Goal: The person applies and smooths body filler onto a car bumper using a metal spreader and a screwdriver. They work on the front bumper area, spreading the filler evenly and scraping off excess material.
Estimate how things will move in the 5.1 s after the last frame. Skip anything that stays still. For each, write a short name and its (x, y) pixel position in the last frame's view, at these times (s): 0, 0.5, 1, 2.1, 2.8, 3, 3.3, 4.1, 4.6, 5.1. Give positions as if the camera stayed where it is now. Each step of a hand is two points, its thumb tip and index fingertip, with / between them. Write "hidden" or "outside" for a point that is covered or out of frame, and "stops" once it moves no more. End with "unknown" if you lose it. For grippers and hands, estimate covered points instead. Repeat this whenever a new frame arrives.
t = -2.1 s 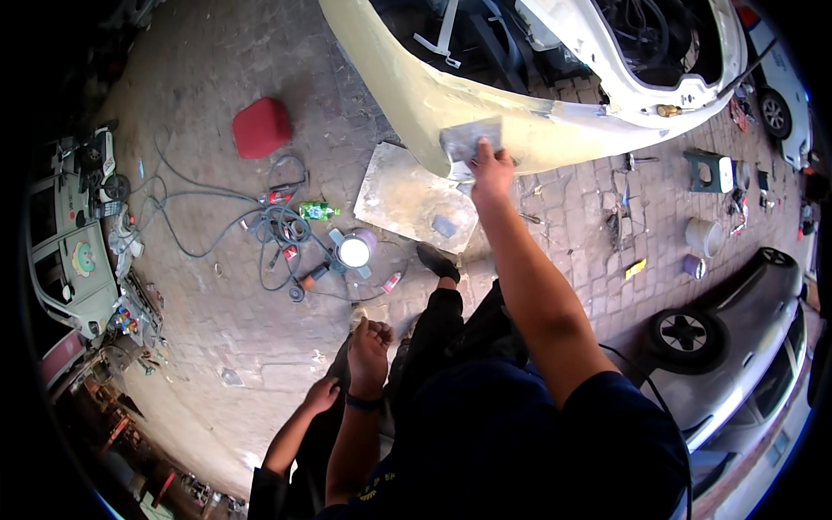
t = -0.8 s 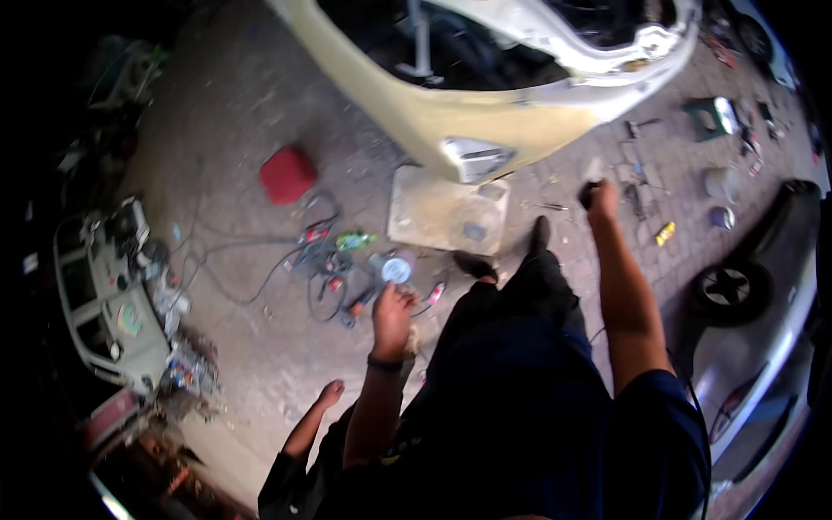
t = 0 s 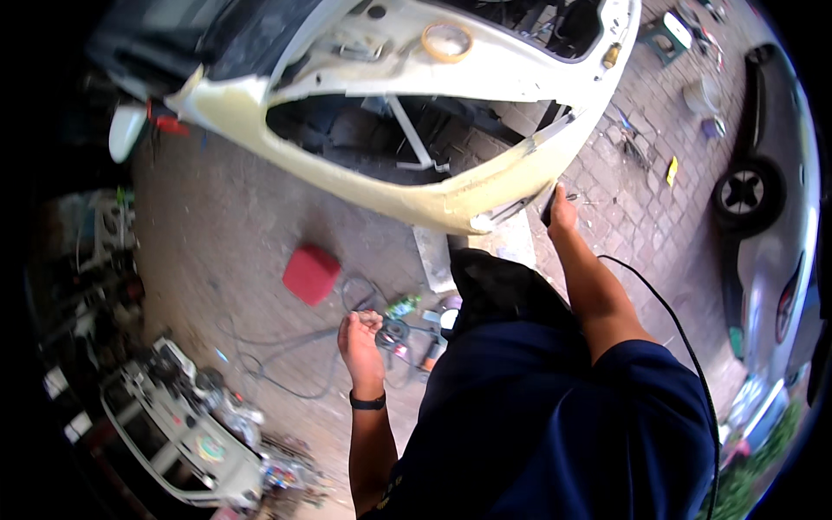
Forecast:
metal filler spreader: (550, 205) (531, 196) (536, 185) (542, 188) (545, 184) (544, 178) (535, 196) (545, 185) (540, 212) (544, 193)
left hand: (354, 314)/(367, 315) (453, 186)/(456, 170) (503, 153)/(496, 161) (505, 158)/(487, 162) (505, 159)/(488, 163) (505, 160)/(488, 163) (505, 158)/(488, 163) stops
right hand: (561, 183)/(551, 199) (548, 177)/(554, 202) (532, 169)/(541, 193) (555, 171)/(552, 197) (560, 170)/(555, 196) (552, 153)/(550, 182) (545, 174)/(547, 200) (543, 169)/(550, 188) (545, 200)/(533, 214) (560, 189)/(542, 198)

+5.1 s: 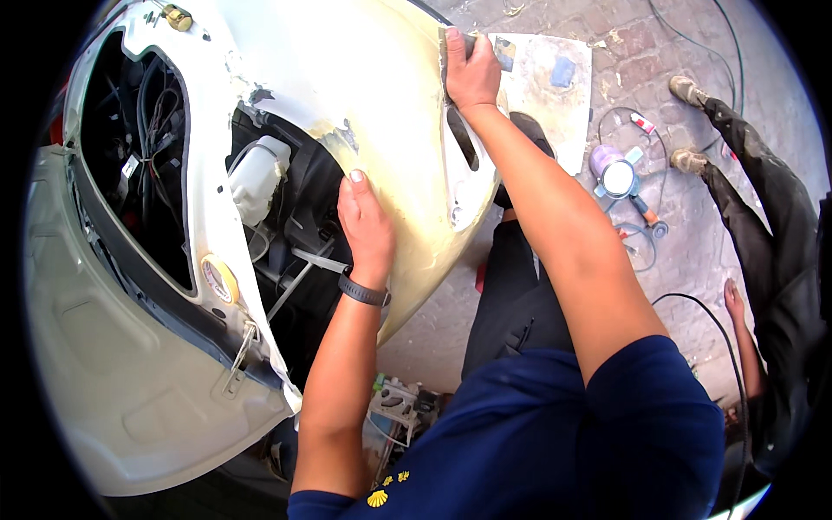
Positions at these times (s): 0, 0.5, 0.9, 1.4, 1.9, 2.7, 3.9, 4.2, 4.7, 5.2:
metal filler spreader: (456, 53) (451, 49) (449, 51) (428, 126) (439, 124) (441, 170) (566, 215) (553, 224) (502, 254) (473, 317)
left hand: (355, 173)/(375, 180) (356, 174)/(375, 176) (356, 174)/(373, 181) (353, 171)/(376, 171) (352, 166)/(374, 165) (355, 155)/(376, 146) (425, 182)/(390, 144) (469, 252)/(455, 208) (439, 316)/(437, 286) (470, 337)/(455, 347)
right hand: (447, 32)/(468, 52) (430, 31)/(451, 36) (425, 39)/(447, 44) (403, 129)/(431, 101) (415, 128)/(441, 106) (419, 179)/(453, 146) (579, 195)/(574, 194) (571, 204)/(559, 202) (508, 246)/(497, 234) (482, 317)/(468, 305)

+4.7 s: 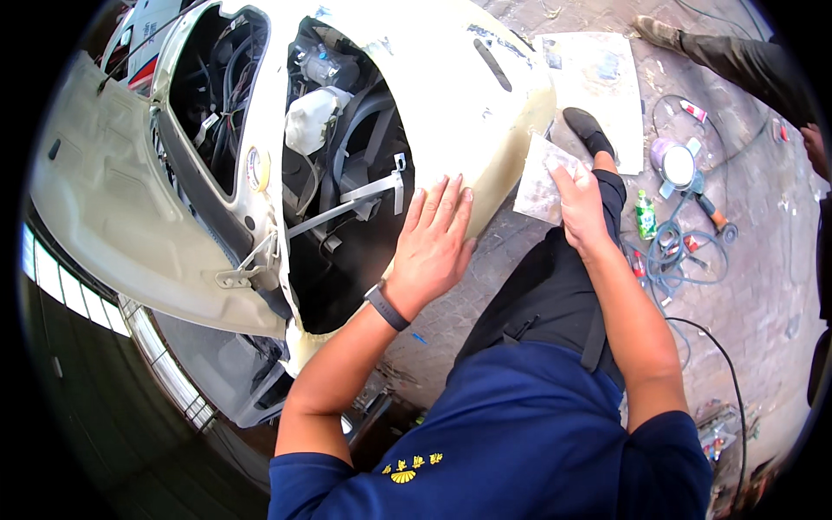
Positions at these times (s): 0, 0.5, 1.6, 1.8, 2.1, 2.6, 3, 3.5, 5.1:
metal filler spreader: (546, 179) (512, 240) (584, 188) (597, 168) (603, 121) (625, 91) (633, 105) (624, 138) (639, 174)
left hand: (475, 247)/(471, 201) (509, 270)/(490, 286) (439, 110)/(413, 62) (429, 69)/(399, 31) (478, 229)/(460, 163) (426, 57)/(403, 18) (477, 57)/(428, 25) (524, 204)/(516, 151) (607, 364)/(630, 328)
right hand: (550, 166)/(539, 159) (520, 231)/(506, 225) (597, 178)/(582, 174) (608, 163)/(593, 157) (616, 118)/(600, 110) (635, 86)/(619, 81) (643, 97)/(629, 94) (638, 128)/(625, 119) (540, 288)/(535, 276)

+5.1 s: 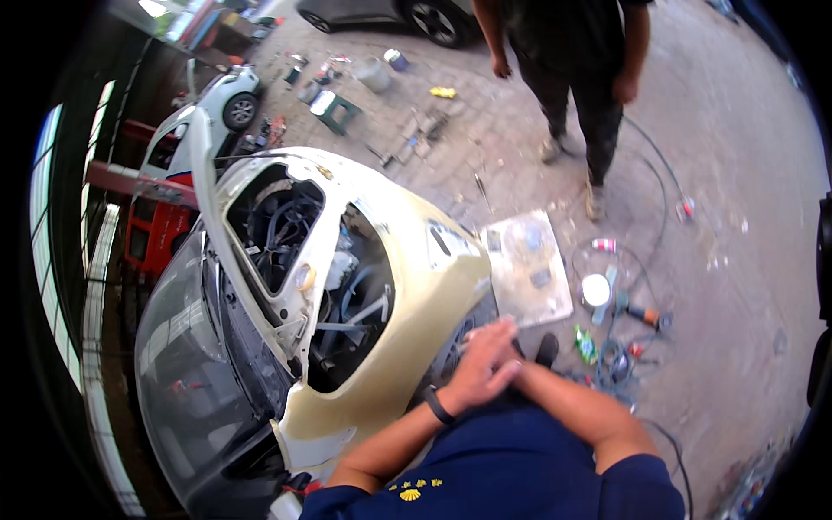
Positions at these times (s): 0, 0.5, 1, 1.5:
left hand: (515, 365)/(514, 331) (465, 296)/(467, 280) (530, 367)/(542, 318) (475, 315)/(505, 299)
right hand: (472, 354)/(469, 349) (474, 359)/(463, 331) (537, 288)/(527, 284) (487, 355)/(472, 321)

